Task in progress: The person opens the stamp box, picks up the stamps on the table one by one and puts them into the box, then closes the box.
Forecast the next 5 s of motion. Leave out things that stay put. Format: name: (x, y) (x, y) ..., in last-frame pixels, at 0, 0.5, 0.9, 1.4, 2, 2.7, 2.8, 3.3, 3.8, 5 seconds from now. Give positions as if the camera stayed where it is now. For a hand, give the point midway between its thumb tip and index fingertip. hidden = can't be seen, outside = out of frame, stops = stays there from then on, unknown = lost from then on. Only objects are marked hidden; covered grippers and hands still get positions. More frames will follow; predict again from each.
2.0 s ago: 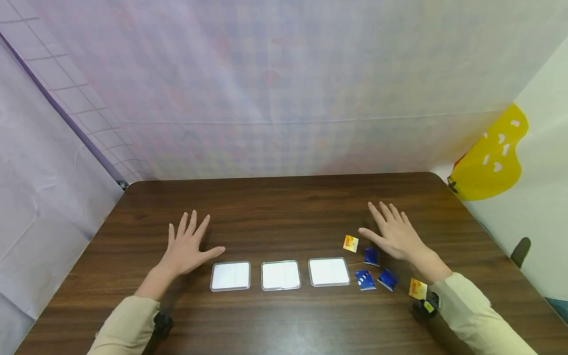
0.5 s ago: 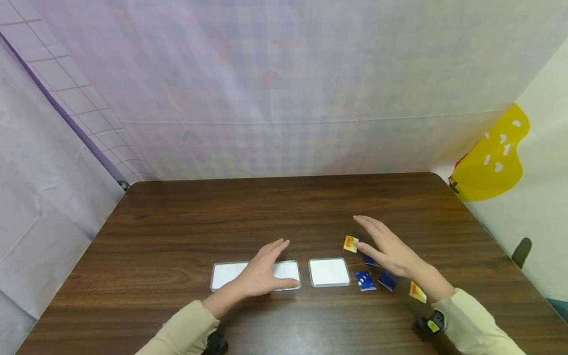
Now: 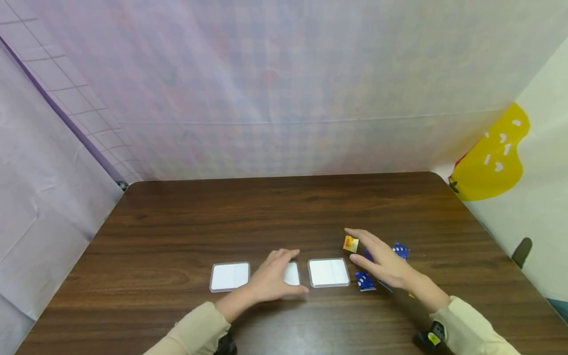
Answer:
clear plastic lid: (328, 272) (328, 272) (328, 272) (329, 273) (328, 274) (328, 272) (329, 271) (327, 249) (321, 240) (323, 244)
left hand: (310, 267) (317, 270) (319, 272) stops
right hand: (355, 241) (346, 262) (346, 266) (346, 270) (345, 271) (346, 269) (346, 266) (345, 247) (338, 240) (339, 241)

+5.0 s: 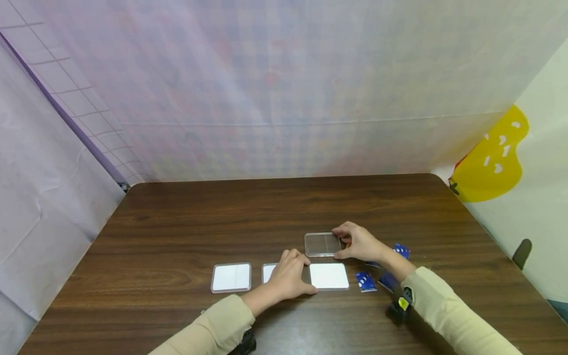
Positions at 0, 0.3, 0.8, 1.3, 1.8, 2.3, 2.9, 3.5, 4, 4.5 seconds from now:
clear plastic lid: (280, 277) (280, 277) (280, 277) (280, 277) (281, 277) (281, 277) (281, 279) (281, 278) (282, 273) (282, 253)
right hand: (339, 242) (340, 242) (336, 239) (311, 259) (301, 269) (301, 276) (301, 277) (301, 275) (303, 269) (301, 253)

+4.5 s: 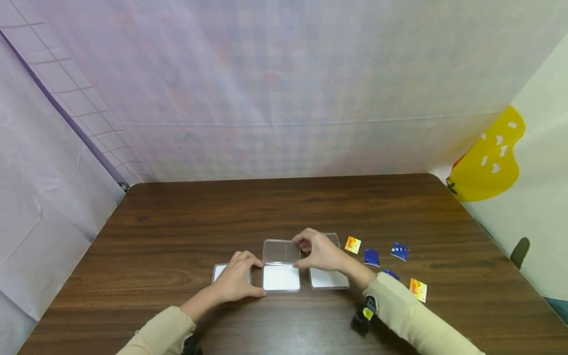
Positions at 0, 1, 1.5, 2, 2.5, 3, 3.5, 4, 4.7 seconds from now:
left hand: (273, 276) (274, 276) (274, 276) (274, 276) (273, 275) (255, 269) (230, 275) stops
right hand: (301, 252) (297, 245) (299, 244) (299, 243) (298, 242) (285, 247) (263, 262) (257, 271) (255, 275)

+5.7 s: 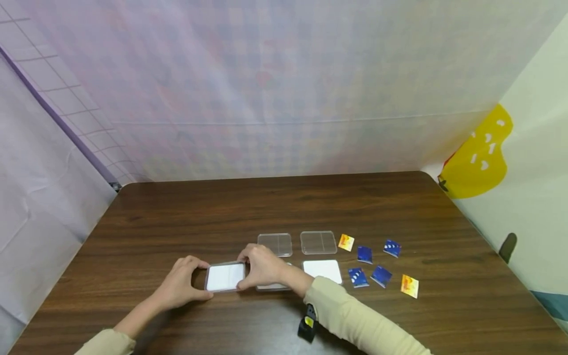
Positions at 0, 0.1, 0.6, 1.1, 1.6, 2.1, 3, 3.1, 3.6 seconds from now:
clear plastic lid: (225, 276) (226, 275) (225, 256) (224, 250) stops
left hand: (222, 277) (222, 277) (223, 277) (223, 277) (223, 277) (224, 277) (226, 274) (228, 272) (263, 264)
right hand: (248, 272) (248, 270) (248, 252) (247, 246) (250, 245) (250, 243) (254, 240) (261, 241) (300, 253)

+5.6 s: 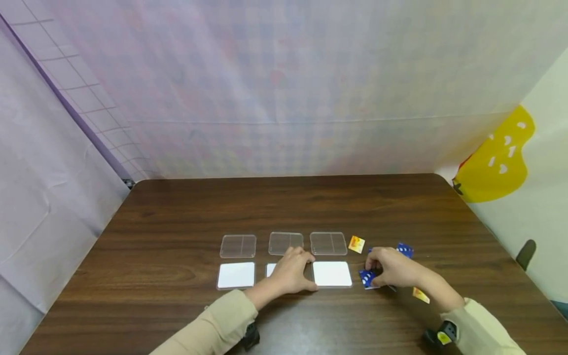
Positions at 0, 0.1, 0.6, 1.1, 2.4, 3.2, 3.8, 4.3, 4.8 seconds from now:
blue stamp with white figures: (368, 279) (368, 279) (369, 278) (369, 277) (369, 277) (369, 277) (361, 273) (335, 271) (323, 272)
right hand: (374, 275) (374, 275) (375, 272) (376, 271) (379, 271) (377, 266) (372, 262) (348, 262) (336, 263)

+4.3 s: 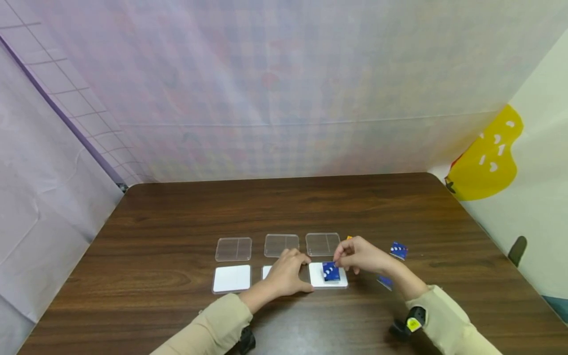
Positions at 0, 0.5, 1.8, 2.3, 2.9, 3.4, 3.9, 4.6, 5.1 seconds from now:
blue stamp with white figures: (331, 271) (319, 273) stops
right hand: (343, 262) (332, 263) (332, 263) (348, 250) (404, 242) (408, 249) (409, 250) (411, 247) (411, 245)

